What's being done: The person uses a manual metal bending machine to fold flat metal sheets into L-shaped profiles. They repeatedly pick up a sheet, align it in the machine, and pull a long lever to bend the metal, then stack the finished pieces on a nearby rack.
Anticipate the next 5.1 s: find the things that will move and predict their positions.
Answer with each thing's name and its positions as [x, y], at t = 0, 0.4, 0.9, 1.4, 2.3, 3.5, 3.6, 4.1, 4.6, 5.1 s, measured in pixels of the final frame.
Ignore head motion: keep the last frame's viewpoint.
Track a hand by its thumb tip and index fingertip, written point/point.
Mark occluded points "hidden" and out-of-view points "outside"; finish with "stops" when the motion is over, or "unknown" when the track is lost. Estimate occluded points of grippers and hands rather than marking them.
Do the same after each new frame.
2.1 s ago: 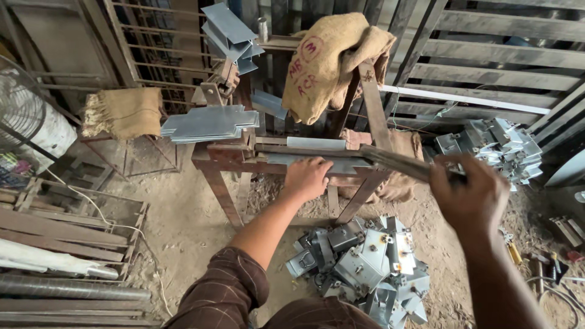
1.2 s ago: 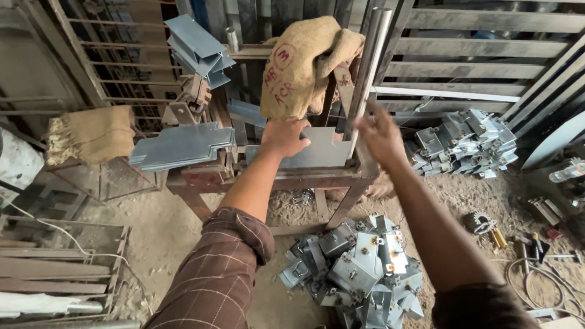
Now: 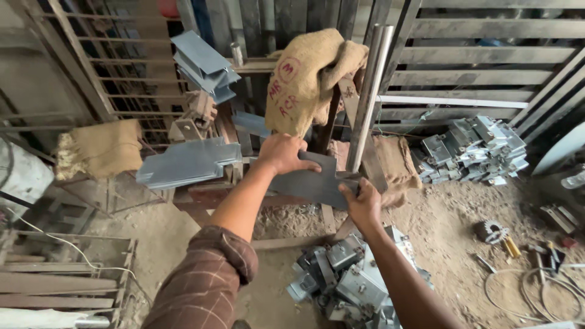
notched gray metal sheet: [306, 181] [314, 201] [278, 217] [280, 230] [285, 234] [310, 227] [310, 227] [314, 220] [318, 224] [319, 226]
left hand: [320, 174]/[301, 155] [276, 199]/[263, 188] [289, 242]/[291, 239] [280, 261]/[282, 248] [287, 258]/[291, 243] [272, 235]/[278, 232] [274, 231]/[277, 225] [281, 227]/[281, 223] [290, 234]/[292, 230] [287, 237]/[287, 229]
right hand: [341, 188]/[354, 191] [340, 226]/[349, 229] [301, 269]/[300, 257] [338, 278]/[338, 273] [342, 269]/[339, 266] [351, 223]/[343, 222] [351, 221]/[343, 222] [356, 211]/[348, 211] [364, 205]/[351, 202] [383, 242]/[372, 240]

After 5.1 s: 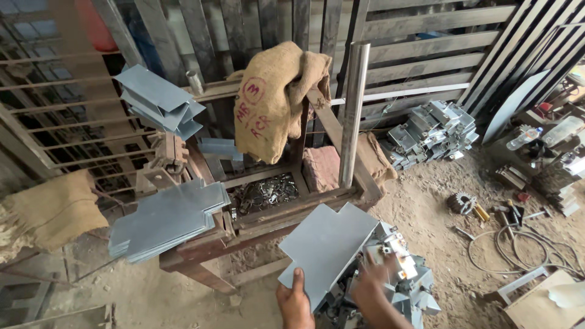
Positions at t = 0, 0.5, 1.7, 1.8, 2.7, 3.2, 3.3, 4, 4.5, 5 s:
notched gray metal sheet: [327, 249] [318, 243] [304, 225] [303, 225] stops
left hand: [297, 268]/[294, 259] [281, 262]/[286, 256] [274, 228]/[273, 226] [274, 227]/[274, 226] [271, 228]/[269, 228] [266, 228]/[265, 228] stops
right hand: [395, 250]/[380, 248] [360, 227]/[337, 228] [314, 248]/[318, 227] [313, 245]/[319, 232] [352, 213]/[356, 208] [337, 207]/[341, 207] [337, 207]/[338, 208] stops

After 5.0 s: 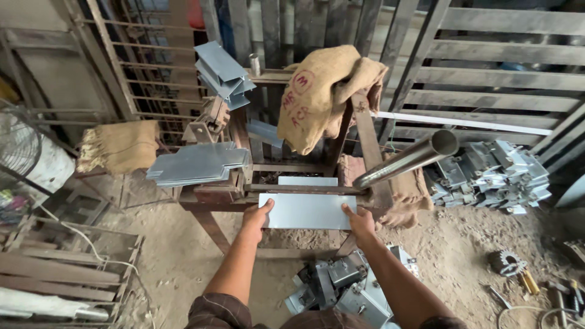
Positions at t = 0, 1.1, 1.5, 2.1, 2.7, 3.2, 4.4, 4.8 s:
notched gray metal sheet: [307, 207] [310, 206] [306, 204] [292, 209] [311, 205] [300, 207] [301, 205] [303, 203]
long steel pipe lever: [406, 161] [405, 169] [402, 187] [367, 236] [383, 240] [368, 246] [365, 259] [369, 261]
left hand: [273, 200]/[273, 201] [330, 231]/[323, 215] [322, 226]/[317, 225] [310, 221]/[305, 220] [323, 219]/[319, 218] [317, 213]/[316, 206] [317, 220]/[316, 210] [317, 223]/[317, 211]
right hand: [344, 205]/[345, 210] [447, 121]/[432, 145] [449, 166]/[438, 182] [361, 283]/[371, 288] [388, 286]/[395, 252] [364, 320]/[372, 280] [358, 317]/[378, 288] [364, 324]/[384, 288]

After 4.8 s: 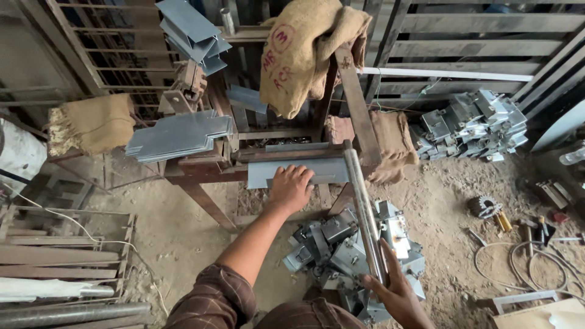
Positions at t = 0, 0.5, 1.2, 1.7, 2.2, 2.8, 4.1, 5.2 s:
notched gray metal sheet: [296, 168] [299, 169] [297, 159] [310, 145] [306, 156] [317, 171] [299, 176] [301, 181]
long steel pipe lever: [366, 218] [364, 211] [398, 166] [371, 67] stops
left hand: [312, 187]/[311, 175] [313, 190]/[311, 178] [312, 177]/[313, 144] [316, 153]/[316, 126] [312, 165]/[323, 134] [299, 177]/[295, 142] [288, 214]/[292, 214] [288, 221]/[291, 219]
right hand: [364, 275]/[382, 241] [360, 263]/[376, 232] [393, 198]/[400, 171] [332, 165]/[352, 147] [337, 173]/[348, 173] [340, 200]/[325, 194] [323, 187]/[310, 188] [325, 193]/[314, 190]

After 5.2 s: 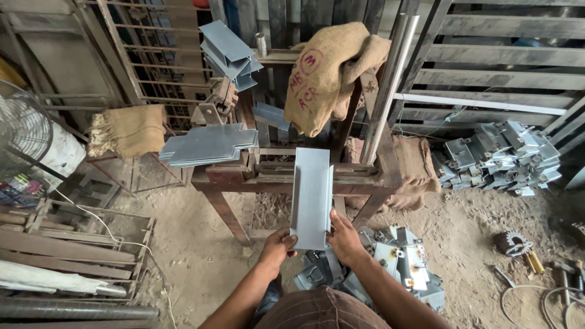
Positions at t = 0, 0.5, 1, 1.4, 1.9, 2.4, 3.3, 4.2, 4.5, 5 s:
notched gray metal sheet: [312, 198] [312, 204] [317, 191] [322, 176] [323, 168] [323, 164] [319, 163] [318, 166] [310, 183] [305, 187]
long steel pipe lever: [388, 90] [388, 90] [388, 90] [388, 90] [388, 90] [388, 90] [388, 90] [425, 151] [382, 237] [366, 233]
left hand: [295, 236]/[299, 234] [283, 224]/[275, 197] [316, 211]/[325, 179] [320, 187]/[327, 158] [316, 169]/[326, 147] [307, 162]/[324, 144] [315, 167]/[321, 142] [326, 183]/[329, 149] [319, 202]/[321, 175] [315, 203]/[308, 194]
right hand: [335, 212]/[324, 208] [339, 209]/[328, 211] [352, 216]/[337, 216] [330, 210]/[330, 205] [299, 192]/[315, 156] [292, 189]/[315, 156] [304, 182]/[315, 154] [499, 149]/[456, 136] [387, 263]/[387, 243] [357, 285]/[377, 252]

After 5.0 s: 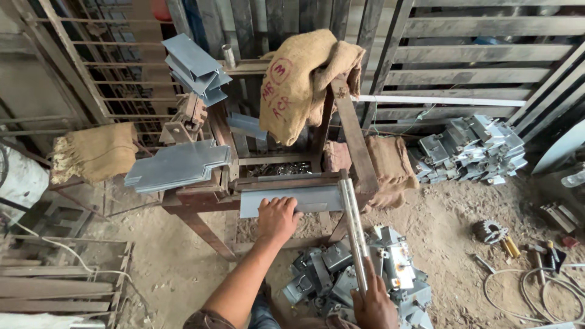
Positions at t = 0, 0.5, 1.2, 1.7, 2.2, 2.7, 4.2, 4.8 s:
notched gray metal sheet: [290, 198] [295, 196] [302, 172] [312, 203] [310, 186] [306, 195] [312, 211] [276, 118]
long steel pipe lever: [356, 238] [374, 245] [364, 97] stops
left hand: [302, 214]/[293, 206] [309, 221]/[308, 189] [316, 171]/[303, 149] [300, 217]/[305, 188] [274, 222]/[261, 202] [298, 232]/[304, 236] [301, 249]/[310, 250] [264, 230]/[274, 231]
right hand: [354, 292]/[370, 255] [398, 265]/[393, 244] [332, 180]/[353, 164] [335, 237]/[336, 227] [316, 230]/[304, 214] [323, 246]/[312, 237] [352, 221]/[310, 236] [291, 149]/[277, 149]

